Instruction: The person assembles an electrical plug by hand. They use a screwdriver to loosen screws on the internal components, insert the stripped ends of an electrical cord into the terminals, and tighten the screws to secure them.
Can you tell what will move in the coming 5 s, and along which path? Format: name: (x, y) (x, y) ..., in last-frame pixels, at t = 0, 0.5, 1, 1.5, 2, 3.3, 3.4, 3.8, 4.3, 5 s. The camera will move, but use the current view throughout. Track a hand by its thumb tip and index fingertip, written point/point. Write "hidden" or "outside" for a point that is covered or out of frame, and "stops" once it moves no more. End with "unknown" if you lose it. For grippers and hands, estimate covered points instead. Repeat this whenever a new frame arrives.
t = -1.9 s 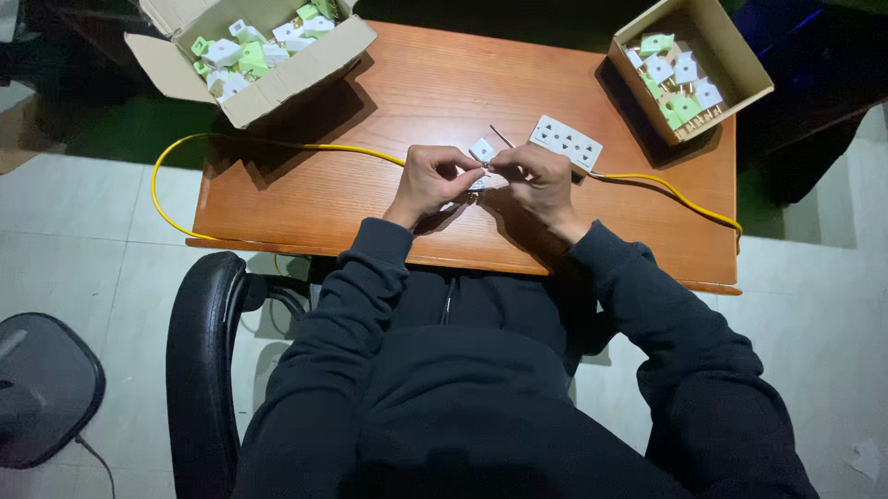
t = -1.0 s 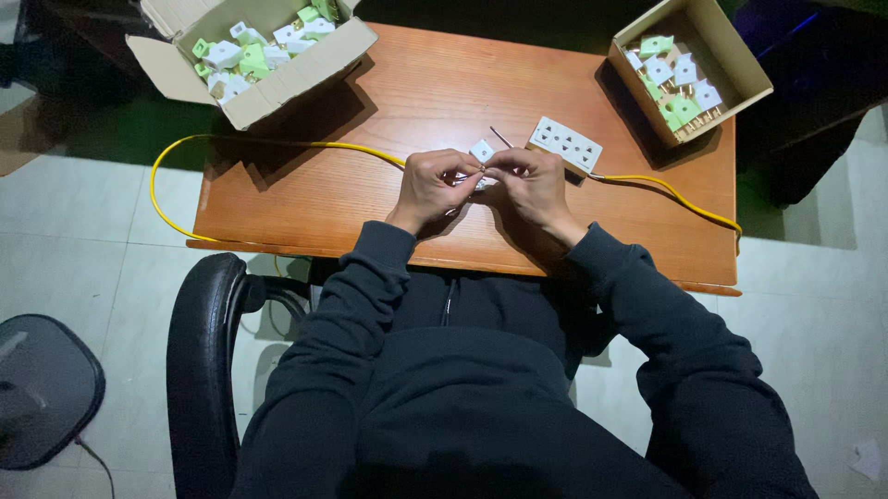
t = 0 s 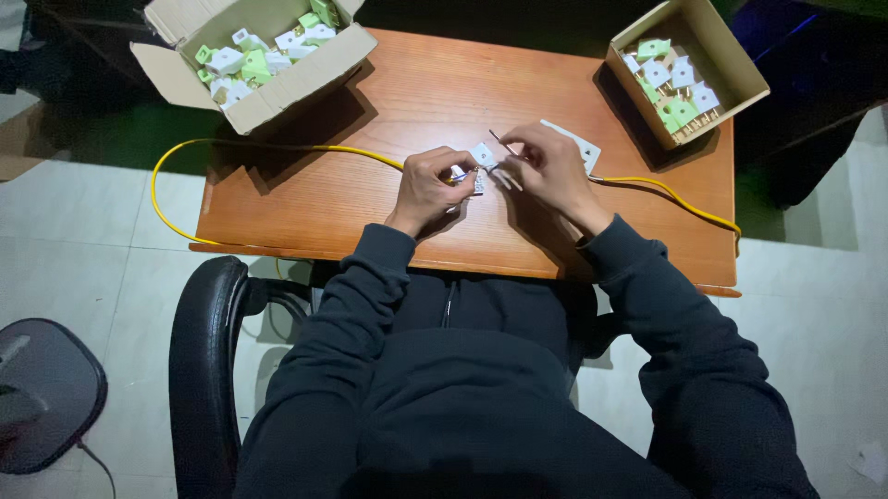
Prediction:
screwdriver with red and yellow handle: (511, 151) (525, 163) (521, 162) (502, 159) (466, 129) stops
yellow electrical cord: (340, 148) (340, 149) (339, 149) (332, 148) (326, 135) stops
brass plug pin: (475, 171) (473, 170) (472, 169) (466, 163) (464, 142) (464, 146) (465, 144) hidden hidden hidden
left hand: (478, 173)/(474, 173) (476, 175)/(473, 172) (477, 173)/(471, 173) (472, 166)/(468, 165) (464, 141)/(457, 137) (459, 146)/(457, 144) (460, 147)/(454, 143) (467, 148)/(454, 145) (477, 149)/(454, 143) (466, 151)/(452, 147)
right hand: (504, 160)/(502, 140) (525, 174)/(526, 172) (527, 156)/(524, 168) (506, 150)/(506, 166) (469, 123)/(474, 129) (453, 113)/(477, 95) (432, 120)/(476, 100) (450, 97)/(460, 95) (452, 108)/(471, 98) (452, 123)/(454, 101)

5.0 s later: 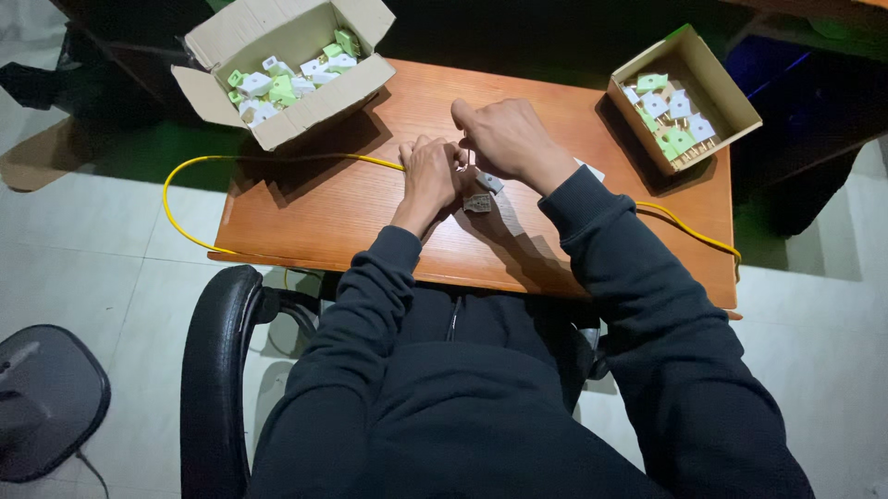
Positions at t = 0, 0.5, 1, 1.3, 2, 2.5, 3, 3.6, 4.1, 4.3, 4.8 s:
screwdriver with red and yellow handle: (469, 148) (468, 149) (469, 152) (471, 150) (475, 149) (476, 152) (484, 147) (482, 148) (542, 186) (548, 205) (536, 209)
left hand: (474, 172)/(460, 168) (471, 167)/(460, 170) (464, 164)/(454, 177) (478, 160)/(462, 167) (472, 167)/(466, 170) (470, 163)/(462, 170) (472, 164)/(464, 168) (473, 167)/(466, 164) (447, 203)/(451, 197) (454, 192)/(457, 189) (455, 176)/(456, 167)
right hand: (461, 145)/(464, 125) (468, 126)/(471, 128) (471, 130)/(475, 132) (467, 140)/(482, 138) (473, 137)/(480, 127) (454, 144)/(488, 135) (476, 142)/(508, 128) (480, 147)/(493, 135) (543, 191)/(553, 181) (546, 219)/(550, 196) (527, 218)/(537, 202)

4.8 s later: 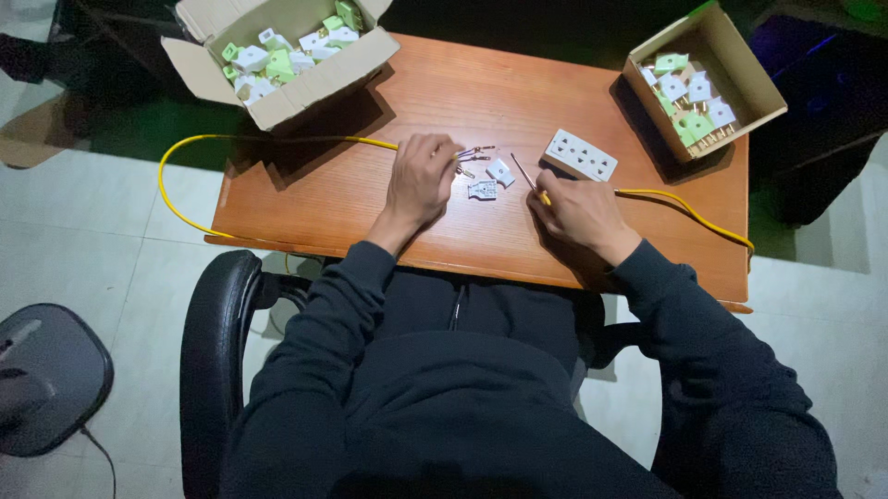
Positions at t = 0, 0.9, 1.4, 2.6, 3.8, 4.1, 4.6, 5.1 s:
yellow electrical cord: (346, 139) (343, 139) (342, 142) (328, 146) stops
brass plug pin: (484, 148) hidden hidden (459, 150) (462, 150) (459, 151) (456, 144) hidden
right hand: (534, 207)/(544, 190) (484, 148)/(486, 159) (490, 142)/(483, 152) (468, 165)/(476, 168) (467, 163)/(468, 159) (469, 159)/(472, 155) (474, 166)/(471, 155) (469, 156)/(467, 156)

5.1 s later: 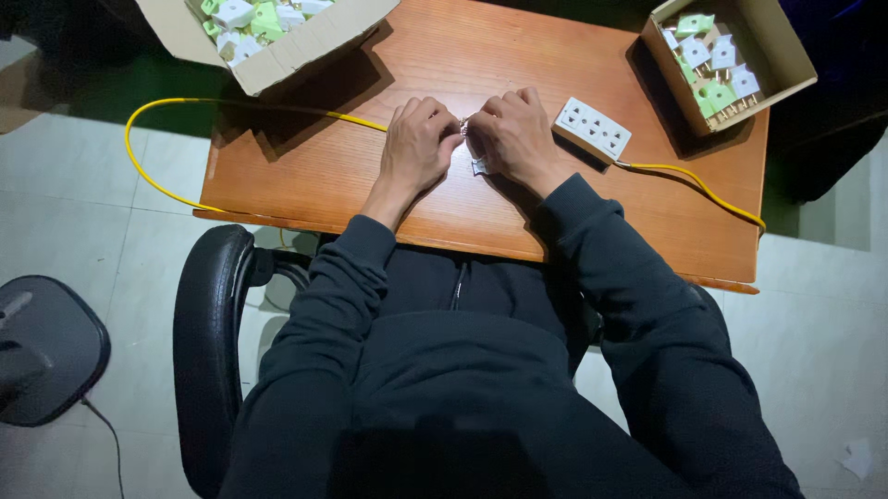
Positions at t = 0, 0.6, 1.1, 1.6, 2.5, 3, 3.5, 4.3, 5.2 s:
screwdriver with red and yellow handle: hidden hidden hidden hidden (536, 115) (493, 108) (476, 113) stops
right hand: (475, 125)/(473, 125) (473, 122)/(468, 125) (479, 120)/(477, 124) (474, 121)/(479, 115) (538, 121)/(533, 121) (503, 101)/(497, 109) (462, 104)/(487, 90) (479, 96)/(487, 78) (463, 106)/(468, 79)

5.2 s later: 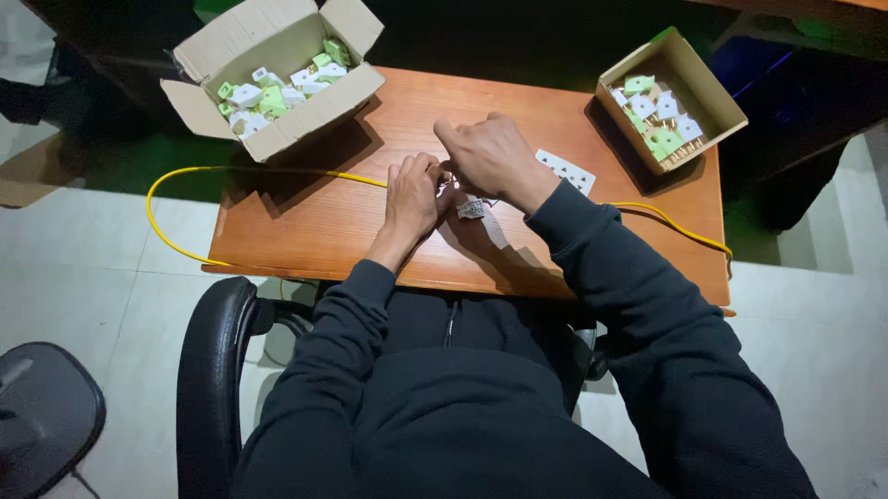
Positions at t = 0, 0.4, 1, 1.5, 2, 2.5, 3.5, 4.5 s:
screwdriver with red and yellow handle: (454, 166) (454, 168) (455, 168) (455, 168) (453, 171) (455, 170) (461, 183) (464, 180)
right hand: (443, 161)/(446, 139) (449, 168)/(449, 145) (445, 162)/(448, 148) (441, 165)/(458, 147) (444, 161)/(449, 150) (444, 167)/(457, 149) (463, 185)/(478, 189) (472, 175)/(487, 185)

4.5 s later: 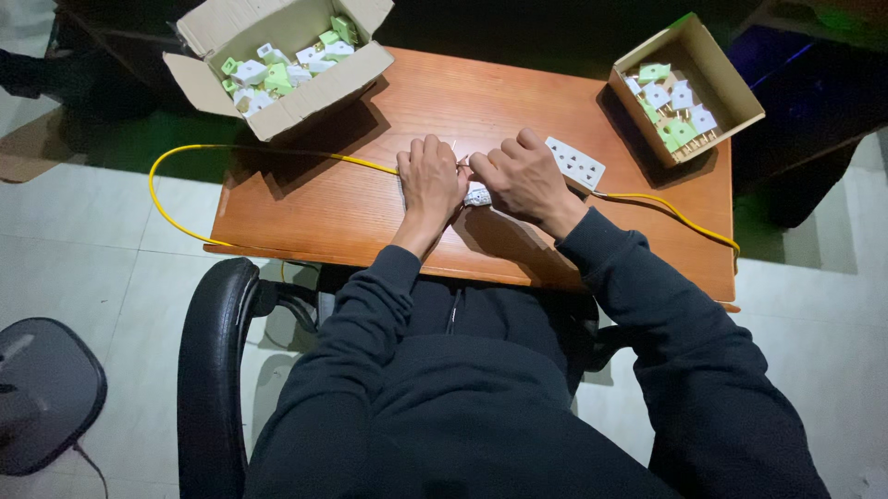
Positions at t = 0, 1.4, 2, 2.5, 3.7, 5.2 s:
screwdriver with red and yellow handle: (473, 165) (479, 161) (477, 169) (509, 132) (496, 137) (496, 137)
brass plug pin: hidden hidden hidden (450, 156) (465, 161) (489, 186)
brass plug pin: hidden hidden hidden (456, 164) (464, 171) (489, 195)
left hand: (461, 169)/(448, 164) (458, 163)/(441, 159) (456, 163)/(440, 159) (447, 175)/(444, 170) (455, 170)/(452, 170) (480, 203)/(483, 195)
right hand: (481, 161)/(496, 171) (477, 157)/(492, 158) (484, 168)/(500, 176) (501, 135)/(521, 134) (470, 165)/(474, 175) (505, 190)/(513, 195)

